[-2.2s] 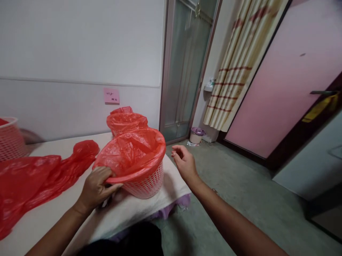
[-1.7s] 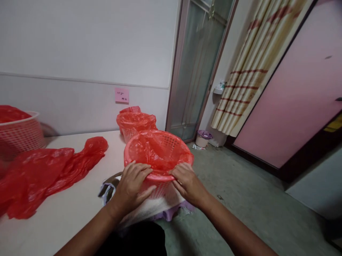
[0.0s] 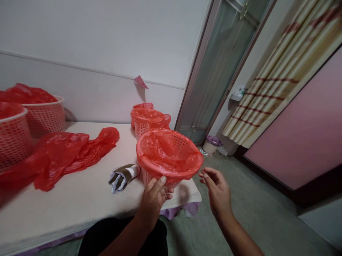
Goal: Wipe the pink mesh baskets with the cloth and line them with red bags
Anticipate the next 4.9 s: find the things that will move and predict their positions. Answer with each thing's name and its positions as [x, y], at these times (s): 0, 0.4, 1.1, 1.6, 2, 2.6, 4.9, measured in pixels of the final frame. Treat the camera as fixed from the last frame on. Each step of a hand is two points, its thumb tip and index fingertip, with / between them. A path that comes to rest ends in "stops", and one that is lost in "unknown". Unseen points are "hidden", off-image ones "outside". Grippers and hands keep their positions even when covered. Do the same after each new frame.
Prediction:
pink mesh basket: [168, 161] [168, 161] [167, 163] [166, 164] [163, 163] [139, 185] [148, 202]
red plastic bag: [168, 153] [168, 154] [169, 154] [169, 154] [164, 154] [133, 186] [143, 222]
left hand: [166, 176]/[164, 181] [173, 178]/[171, 183] [147, 177]/[147, 178] [144, 148]/[138, 155] [142, 156]/[139, 160] [105, 186]/[104, 182] unknown
right hand: [203, 173]/[204, 170] [191, 177]/[192, 175] [189, 178]/[191, 178] [204, 167]/[206, 166] [195, 169]/[196, 170] [185, 185]/[181, 186] [189, 205]/[190, 215]

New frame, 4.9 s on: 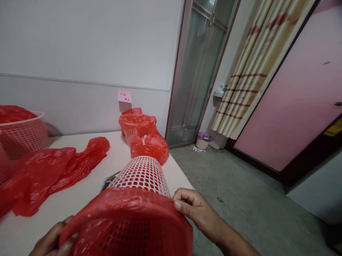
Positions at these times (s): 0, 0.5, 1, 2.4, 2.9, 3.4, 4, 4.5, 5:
pink mesh basket: [136, 206] [138, 206] [139, 206] [144, 172] [139, 174] [123, 185] [153, 191] [174, 207] [174, 202]
red plastic bag: [131, 226] [135, 230] [137, 232] [144, 165] [136, 169] [108, 184] [153, 191] [175, 207] [175, 203]
right hand: [174, 202]/[178, 211] [177, 188]/[174, 194] [177, 193]/[182, 200] [193, 171]/[190, 168] [181, 176]/[177, 173] [167, 200]/[164, 198] [195, 189]/[187, 181] [160, 173]/[161, 175] unknown

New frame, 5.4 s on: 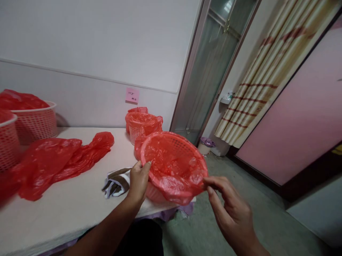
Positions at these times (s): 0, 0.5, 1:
pink mesh basket: [172, 169] [168, 163] [169, 161]
red plastic bag: [174, 164] [170, 153] [171, 150]
left hand: [152, 161]/[152, 162] [150, 152]/[151, 157] [155, 153]/[155, 153]
right hand: [209, 188]/[203, 182] [177, 202]/[176, 192] [170, 191]/[172, 187]

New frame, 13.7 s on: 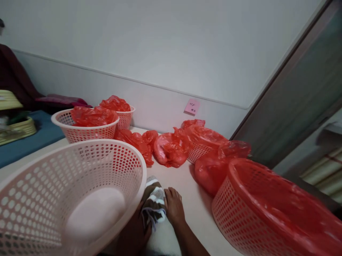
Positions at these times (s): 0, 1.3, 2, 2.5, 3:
brown and white striped cloth: [153, 201] [152, 200] [150, 199] [157, 212] [170, 236]
right hand: [166, 197]/[164, 190] [169, 197]/[165, 192] [158, 201]/[161, 190] [170, 210]/[167, 196] [188, 235]/[182, 209]

